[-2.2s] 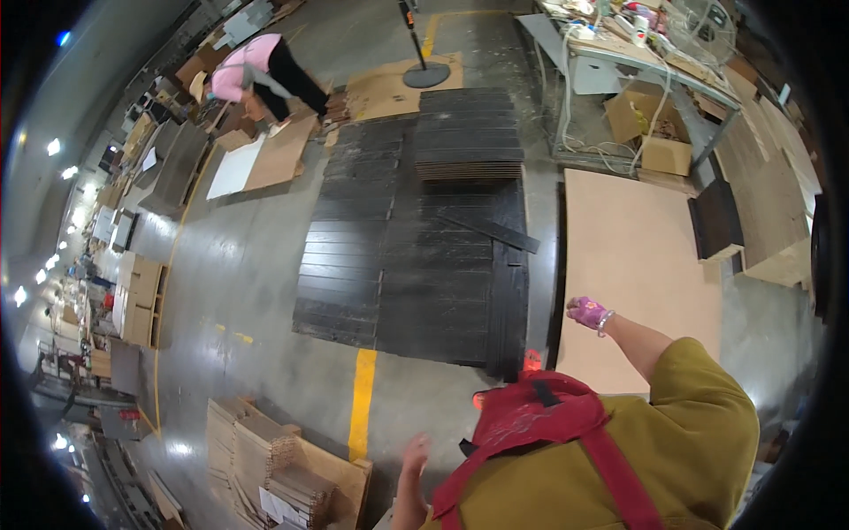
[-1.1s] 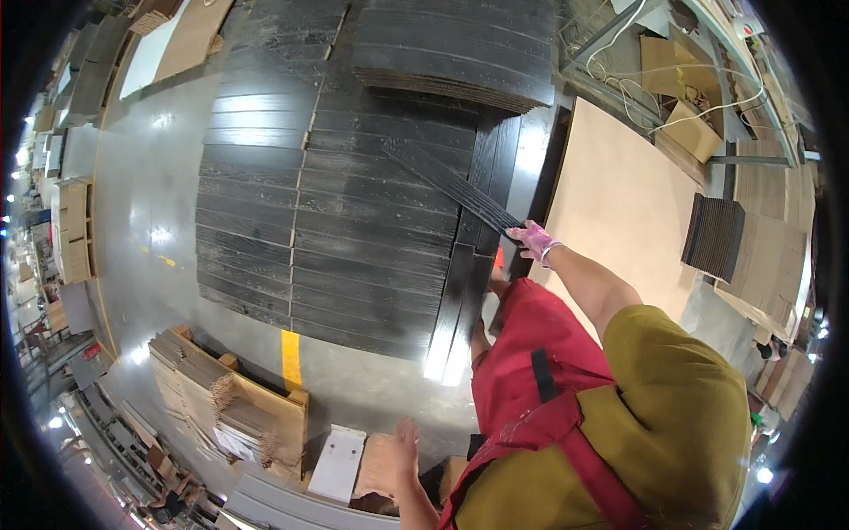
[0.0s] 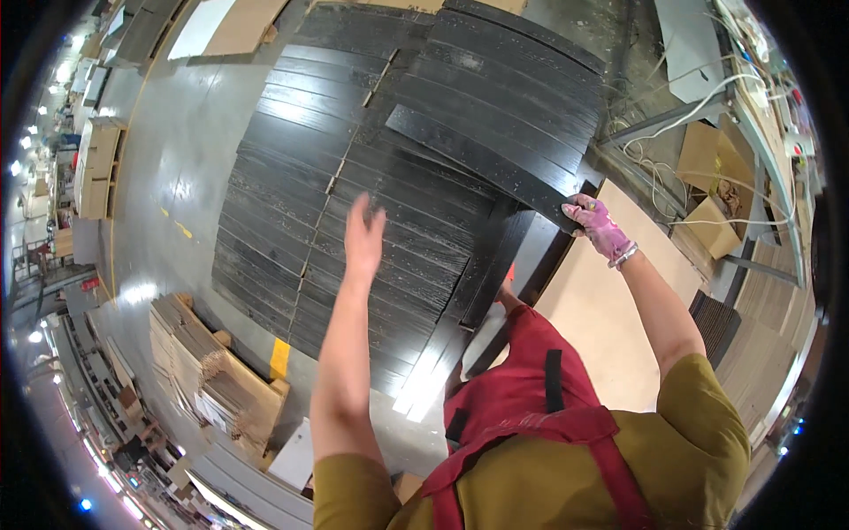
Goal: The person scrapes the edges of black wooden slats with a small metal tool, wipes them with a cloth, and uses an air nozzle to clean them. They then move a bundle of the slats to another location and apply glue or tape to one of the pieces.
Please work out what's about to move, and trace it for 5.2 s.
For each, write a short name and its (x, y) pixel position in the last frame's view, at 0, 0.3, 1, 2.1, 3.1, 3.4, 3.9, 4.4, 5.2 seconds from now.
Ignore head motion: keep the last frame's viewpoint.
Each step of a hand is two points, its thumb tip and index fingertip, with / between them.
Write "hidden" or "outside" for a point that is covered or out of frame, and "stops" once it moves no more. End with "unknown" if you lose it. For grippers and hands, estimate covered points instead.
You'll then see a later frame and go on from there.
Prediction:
bundle of black wooden slats: (484, 163) (476, 164) (464, 189) (474, 185) (479, 195) (481, 222) (436, 366) (382, 493) (357, 512)
left hand: (379, 215)/(363, 200) (389, 127)/(365, 118) (359, 130)/(373, 128) (382, 131)/(376, 131) (382, 154)/(401, 157) (374, 190)/(396, 196) (352, 385)/(374, 372) (334, 487)/(348, 474) (337, 508)/(345, 497)
right hand: (564, 208)/(562, 204) (562, 209)/(558, 198) (557, 204)/(540, 202) (560, 206)/(551, 198) (573, 208)/(554, 205) (580, 219)/(558, 220) (547, 289)/(536, 299) (454, 395)/(443, 397) (361, 445)/(362, 457)

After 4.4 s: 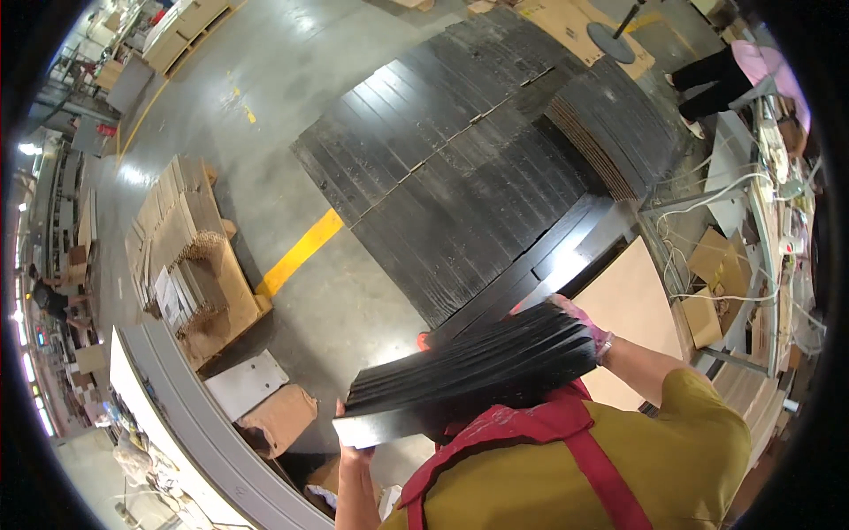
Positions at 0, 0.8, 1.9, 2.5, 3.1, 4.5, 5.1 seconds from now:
bundle of black wooden slats: (470, 379) (388, 422) (218, 484) (221, 511) hidden hidden hidden
left hand: (336, 404)/(361, 392) (303, 446)/(322, 434) (217, 519)/(221, 512) (203, 521)/(206, 515) (170, 482)/(170, 474) (175, 340)/(174, 317) (245, 381)/(247, 374)
right hand: (546, 298)/(527, 305) (457, 313)/(442, 337) (203, 426)/(212, 448) (214, 482)/(222, 493) (221, 482)/(229, 482) (488, 374)/(488, 368) (540, 329)/(542, 324)

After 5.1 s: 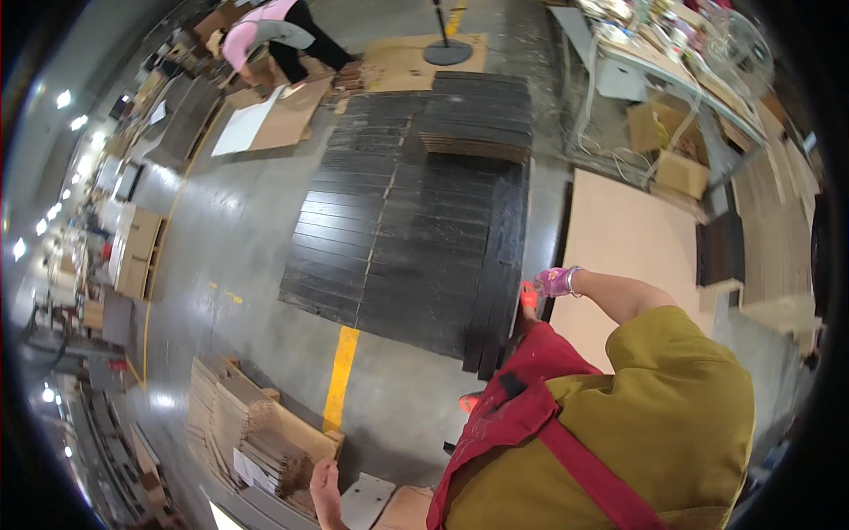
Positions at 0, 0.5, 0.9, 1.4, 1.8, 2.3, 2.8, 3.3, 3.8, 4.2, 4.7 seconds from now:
blue air blow gun with hose: hidden (615, 27) (615, 27) (615, 27) (615, 27) (615, 27) (620, 29) outside outside outside (507, 39)
left hand: (333, 469)/(333, 464) (392, 399)/(386, 393) (411, 361)/(407, 359) (449, 243)/(445, 242) (465, 274)/(470, 278) (479, 213)/(489, 215) (512, 165)/(501, 170) (508, 102)/(505, 105) (551, 51)/(549, 52) (544, 40)/(553, 48) (506, 98)/(491, 92)
right hand: (538, 295)/(538, 291) (533, 207)/(533, 206) (552, 145)/(554, 145) (558, 65)/(558, 66) (588, 26)/(590, 26) (602, 40)/(601, 40) (600, 38)/(599, 37) (583, 18)/(579, 14) (551, 24)/(536, 12) (506, 10)/(496, 23) (517, 53)/(526, 66)

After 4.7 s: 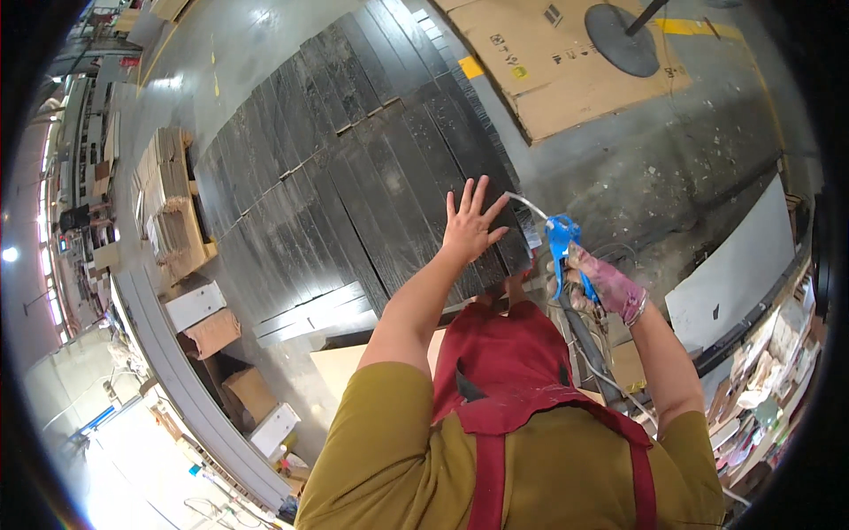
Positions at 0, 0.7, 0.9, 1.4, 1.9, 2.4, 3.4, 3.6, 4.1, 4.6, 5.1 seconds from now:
blue air blow gun with hose: (564, 244) (480, 130) (433, 92) (352, 111) (307, 240) (229, 226) (210, 194) (194, 223) (210, 303) (283, 315) (241, 169)
left hand: (505, 230)/(505, 196) (460, 217)/(460, 184) (466, 225)/(474, 195) (470, 223)/(478, 194) (444, 244)/(435, 209) (417, 280)/(402, 251) unknown
right hand: (575, 247)/(557, 267) (514, 140)/(504, 167) (467, 94)/(463, 126) (382, 98)/(393, 130) (361, 232)/(388, 248) (264, 200)/(291, 215) (222, 175)/(246, 178) (208, 205)/(235, 206) (250, 273)/(279, 268) (333, 314)/(369, 313) (295, 120)/(338, 121)

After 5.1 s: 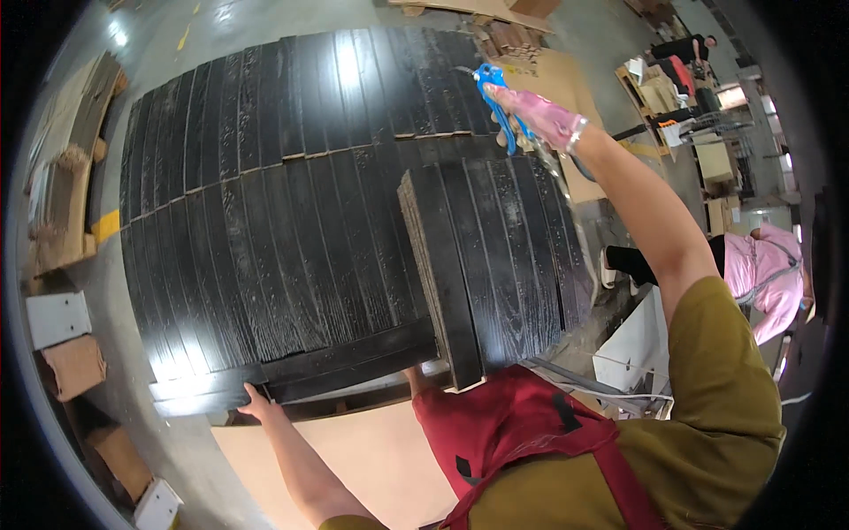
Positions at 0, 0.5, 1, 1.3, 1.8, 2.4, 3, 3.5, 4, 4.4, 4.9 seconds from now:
blue air blow gun with hose: (492, 87) (620, 302) (594, 414) (633, 424) (666, 455) (690, 459) (697, 449) (734, 394) (717, 394) (687, 409) (701, 414)
left hand: (242, 384)/(237, 405) (230, 381)/(229, 381) (497, 316)/(510, 286) (550, 388)/(559, 373) (606, 447)/(610, 439) (629, 474)/(623, 469) (632, 429)/(633, 425) (691, 357)/(685, 354) (686, 345)/(684, 341) (663, 382)/(666, 379) (665, 366)/(665, 363)
right hand: (490, 92)/(501, 124) (591, 325)/(566, 327) (582, 435)/(570, 420) (608, 429)/(605, 426) (648, 452)/(671, 416) (670, 440)/(682, 426) (709, 465)/(698, 438) (725, 409)/(718, 399) (663, 446)/(652, 439) (646, 446)/(635, 440) (660, 397)/(643, 390)

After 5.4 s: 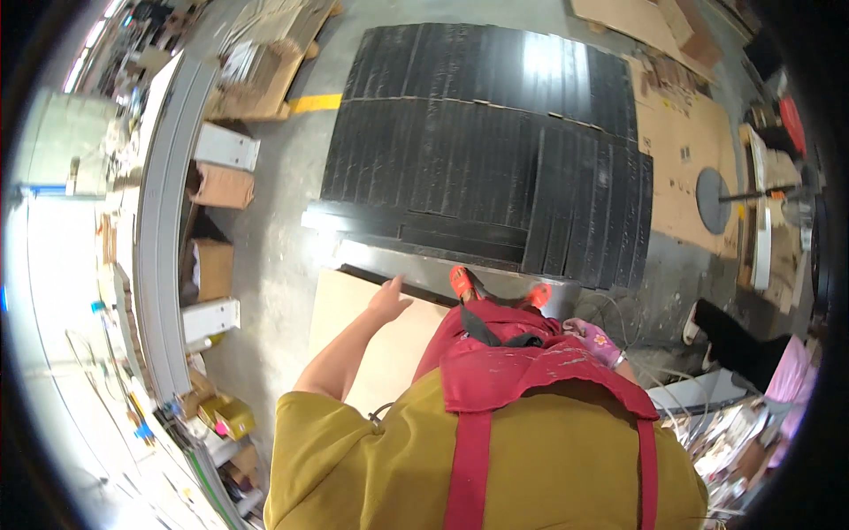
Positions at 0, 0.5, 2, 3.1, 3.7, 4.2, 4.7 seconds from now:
left hand: (411, 301)/(403, 276) (388, 364)/(383, 358) (460, 450)/(466, 447) (232, 347)/(236, 349) (159, 274)/(162, 275) (117, 223)/(117, 224) (125, 193)/(119, 191)
right hand: (569, 330)/(567, 324) (525, 259)/(526, 249) (271, 184)/(278, 181) (262, 154)/(268, 154) (177, 171)/(179, 172) (113, 177)/(113, 176) (125, 162)/(125, 159)

